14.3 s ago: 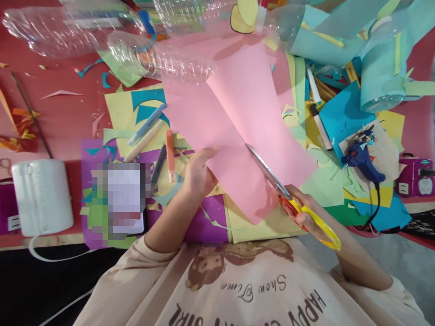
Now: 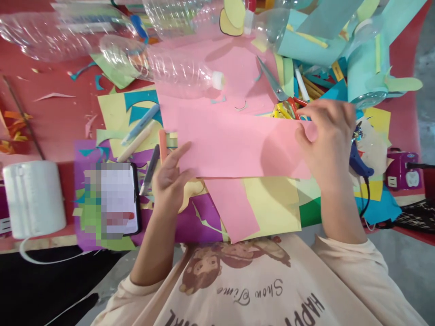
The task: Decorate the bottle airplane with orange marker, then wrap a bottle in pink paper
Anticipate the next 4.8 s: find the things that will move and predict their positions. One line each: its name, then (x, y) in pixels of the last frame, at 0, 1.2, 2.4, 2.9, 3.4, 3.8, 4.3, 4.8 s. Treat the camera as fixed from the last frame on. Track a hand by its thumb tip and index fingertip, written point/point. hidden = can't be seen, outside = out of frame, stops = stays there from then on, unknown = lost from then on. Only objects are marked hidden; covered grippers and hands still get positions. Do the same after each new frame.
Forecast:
wide pink paper sheet: (245, 145) (262, 142) (264, 141) (267, 140) (271, 137) (272, 136) (270, 134) (268, 132)
clear plastic bottle with white cap: (163, 68) (169, 70) (245, 129) (248, 126) (245, 122) (242, 120) (240, 118) (238, 115)
left hand: (197, 170)/(188, 144) (192, 97)/(175, 49) (195, 146)/(198, 134) (222, 139)/(226, 130) (237, 144)/(235, 115) (237, 146)/(234, 119) (239, 149)/(234, 121) (239, 155)/(235, 122)
right hand: (303, 126)/(295, 113) (241, 162)/(233, 146) (251, 150)/(261, 117) (252, 149)/(260, 117) (252, 153)/(261, 115) (252, 153)/(255, 118) (250, 158)/(256, 119) (250, 158)/(254, 121)

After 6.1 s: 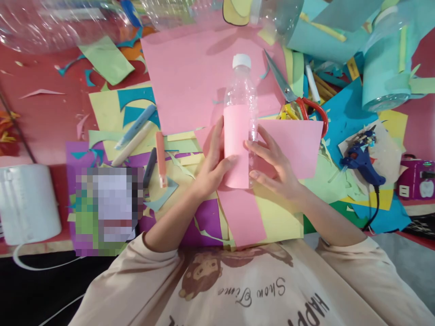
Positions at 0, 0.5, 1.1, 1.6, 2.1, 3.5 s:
wide pink paper sheet: (272, 148) (265, 152) (260, 146) (262, 145) (252, 145) (239, 151)
clear plastic bottle with white cap: (240, 124) (233, 126) (227, 124) (227, 124) (230, 119) (225, 125)
left hand: (236, 157)/(227, 116) (234, 156)/(239, 139) (231, 153)/(231, 135) (232, 151)/(232, 134) (217, 134)/(239, 137) (217, 142)/(229, 135)
right hand: (251, 173)/(247, 141) (245, 183)/(238, 156) (251, 172)/(247, 144) (249, 183)/(246, 150) (247, 183)/(246, 149) (246, 181)/(242, 148)

